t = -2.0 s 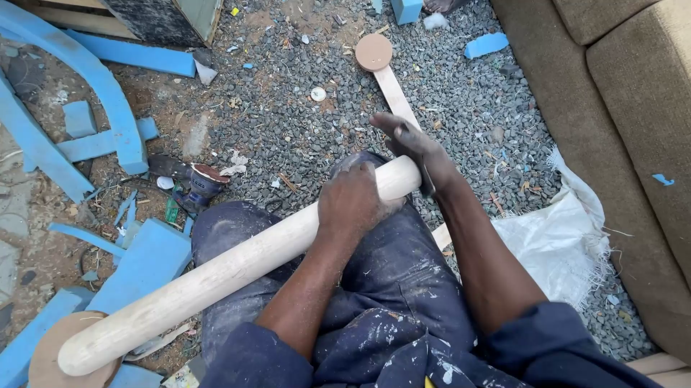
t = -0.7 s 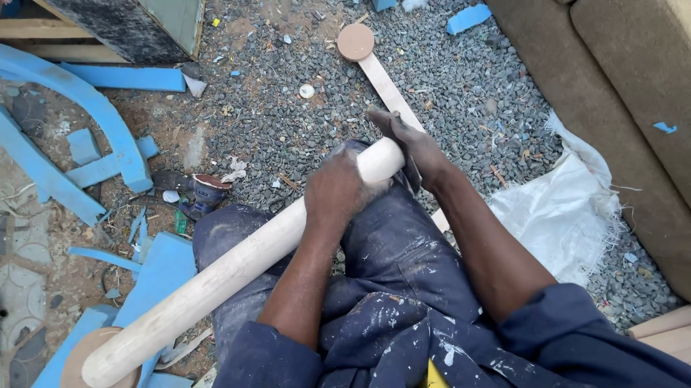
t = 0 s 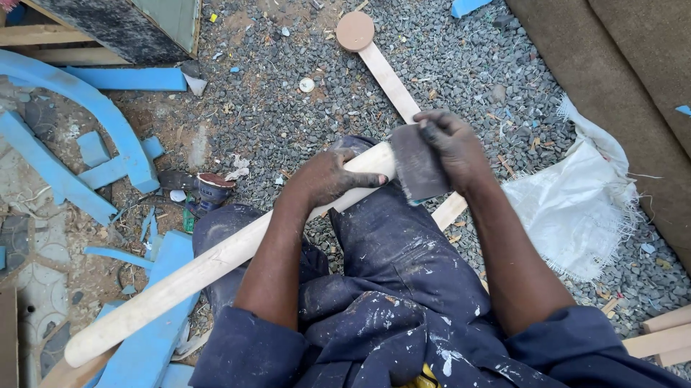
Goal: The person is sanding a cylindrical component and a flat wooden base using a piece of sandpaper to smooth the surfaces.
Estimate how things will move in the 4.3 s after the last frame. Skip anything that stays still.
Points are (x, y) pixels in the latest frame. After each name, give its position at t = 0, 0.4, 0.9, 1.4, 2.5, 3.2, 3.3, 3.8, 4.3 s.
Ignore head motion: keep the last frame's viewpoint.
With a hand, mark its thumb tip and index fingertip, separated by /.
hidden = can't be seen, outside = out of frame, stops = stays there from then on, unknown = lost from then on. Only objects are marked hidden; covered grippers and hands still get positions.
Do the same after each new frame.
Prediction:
long rounded wooden piece with disc: (229, 254) (234, 259) (223, 273) (211, 275) (218, 268) (228, 265) stops
dark folded sandpaper: (418, 162) (399, 158) (387, 160) (380, 160) (377, 144) (395, 154) (382, 138) (355, 131) (383, 138)
left hand: (389, 181)/(361, 171) (374, 191)/(357, 174) (368, 185)/(354, 185) (358, 175)/(350, 180) (357, 175)/(349, 174) (373, 184)/(356, 168) (372, 182)/(356, 168) (371, 185)/(351, 152) (366, 178)/(349, 167)
right hand: (415, 128)/(410, 121) (392, 138)/(385, 128) (364, 169)/(376, 129) (358, 160)/(374, 131) (343, 120)/(355, 115) (378, 118)/(364, 110) (368, 120)/(357, 106) (346, 117)/(351, 74) (383, 112)/(368, 100)

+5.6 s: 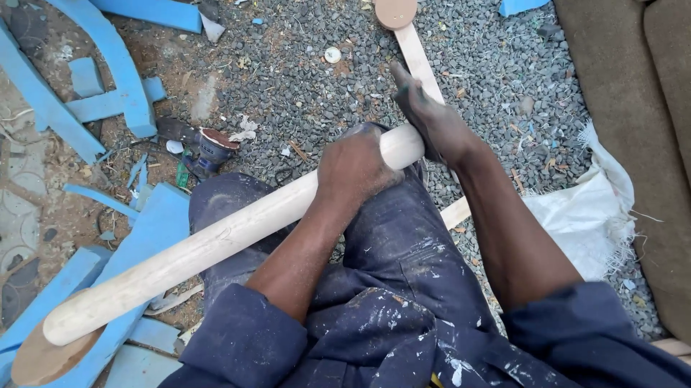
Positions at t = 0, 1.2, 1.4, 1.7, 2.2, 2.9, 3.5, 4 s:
long rounded wooden piece with disc: (230, 234) (233, 232) (232, 231) (228, 237) (231, 230) (225, 220) (247, 218) (250, 224)
dark folded sandpaper: (416, 121) (403, 111) (421, 132) (426, 156) (403, 90) (415, 95) (456, 156) (422, 203)
left hand: (392, 175)/(374, 148) (386, 161)/(373, 145) (389, 169)/(371, 143) (387, 175)/(370, 145) (391, 172)/(375, 138) (385, 165)/(373, 146) (394, 175)/(364, 145) (373, 176)/(362, 144)
right hand: (409, 80)/(393, 64) (391, 76)/(386, 82) (418, 104)/(409, 74) (429, 114)/(410, 94) (406, 63)/(399, 37) (429, 78)/(415, 39) (481, 117)/(466, 124) (434, 156)/(405, 157)

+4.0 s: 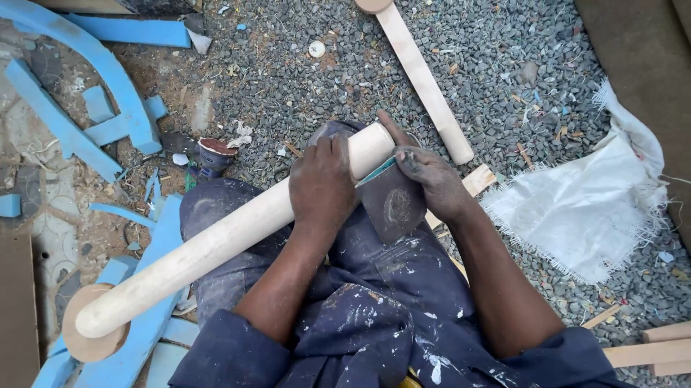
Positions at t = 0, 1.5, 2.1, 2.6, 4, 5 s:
long rounded wooden piece with disc: (233, 231) (246, 226) (262, 227) (272, 214) (245, 254) (242, 259)
dark folded sandpaper: (392, 199) (403, 112) (429, 106) (372, 123) (415, 101) (410, 104)
left hand: (353, 174)/(337, 142) (313, 204)/(293, 195) (316, 208)/(304, 189) (310, 177)/(294, 176) (301, 198)/(291, 198) (290, 206)/(291, 208)
right hand: (398, 151)/(374, 153) (392, 104)/(398, 93) (425, 100)/(432, 89) (367, 155)/(372, 128) (409, 83)/(406, 77) (399, 106)/(403, 108)

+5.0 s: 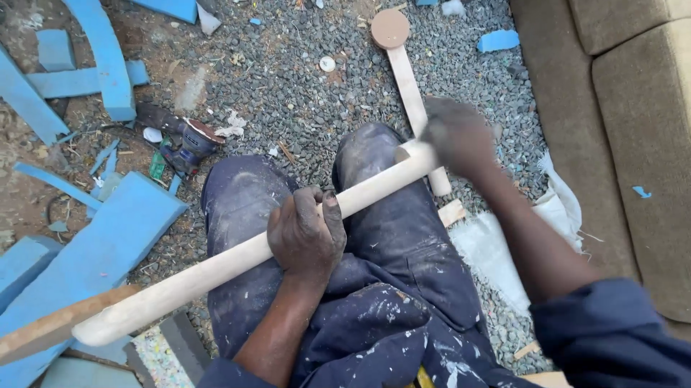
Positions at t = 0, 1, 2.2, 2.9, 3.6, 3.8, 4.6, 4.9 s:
long rounded wooden piece with disc: (261, 246) (283, 213) (280, 208) (280, 202) (283, 220) (279, 221) (290, 217) (286, 216)
dark folded sandpaper: (435, 127) (356, 181) (411, 135) (374, 153) (462, 133) (447, 121) (365, 145) (381, 129)
left hand: (330, 195)/(320, 200) (316, 157)/(312, 178) (349, 197)/(339, 197) (347, 194)/(338, 196) (370, 209)/(359, 179) (367, 199)/(356, 180) (361, 201)/(353, 187) (364, 198)/(353, 180)
right hand: (427, 127)/(426, 130) (352, 176)/(344, 148) (398, 135)/(399, 122) (368, 153)/(361, 139) (484, 105)/(467, 119) (447, 108)/(456, 98) (353, 132)/(362, 125) (379, 127)/(380, 117)

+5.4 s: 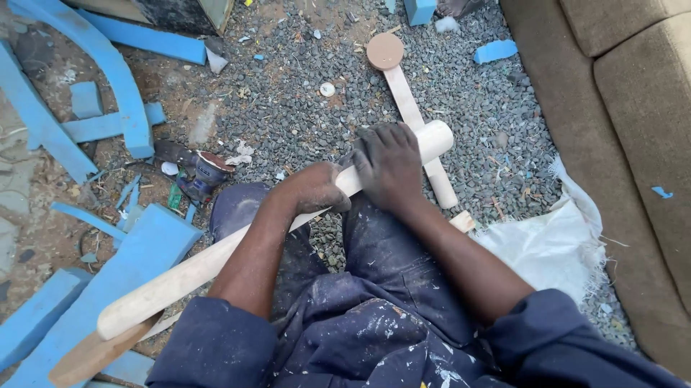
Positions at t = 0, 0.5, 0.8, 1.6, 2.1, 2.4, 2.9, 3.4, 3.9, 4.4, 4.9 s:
long rounded wooden piece with disc: (273, 225) (271, 224) (269, 218) (264, 228) (262, 232) (262, 230) (274, 224) (279, 237) (295, 244) (286, 250) (289, 243)
dark folded sandpaper: (362, 156) (426, 131) (391, 137) (402, 146) (436, 155) (430, 157) (436, 110) (364, 155) (340, 195) (366, 201) (387, 170)
left hand: (342, 212)/(345, 190) (356, 198)/(344, 176) (339, 191)/(331, 184) (348, 194)/(338, 189) (348, 195)/(336, 188) (346, 193)/(334, 185) (342, 191)/(334, 185) (351, 193)/(342, 177) (319, 201)/(314, 228) (314, 203)/(312, 225) (311, 196)/(310, 219)
right hand: (353, 150)/(362, 133) (425, 99)/(427, 103) (390, 128)/(393, 116) (400, 134)/(431, 115) (474, 133)/(439, 124) (462, 127)/(429, 121) (430, 91)/(437, 104) (357, 147)/(357, 139) (328, 189)/(328, 179) (352, 197)/(352, 188) (373, 178)/(371, 170)

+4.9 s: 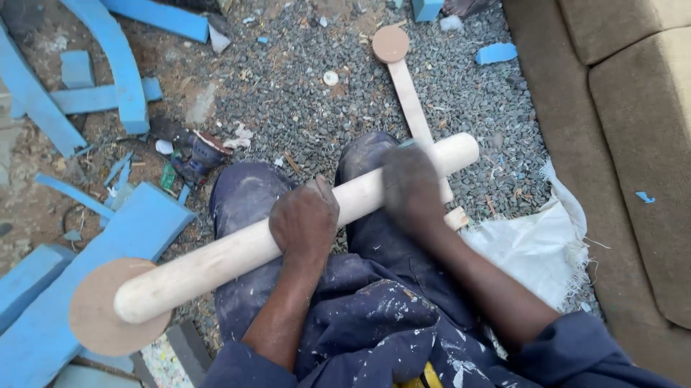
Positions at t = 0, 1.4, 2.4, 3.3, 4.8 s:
long rounded wooden piece with disc: (294, 230) (297, 212) (289, 215) (300, 200) (293, 252)
dark folded sandpaper: (397, 162) (438, 145) (445, 140) (368, 165) (449, 161)
left hand: (320, 183)/(316, 206) (333, 215)/(318, 186) (329, 215)/(315, 187) (328, 202)/(331, 167) (368, 238)/(343, 207)
right hand: (383, 169)/(381, 161) (433, 148)/(425, 129) (447, 133)/(440, 120) (361, 175)/(352, 153) (443, 157)/(440, 151)

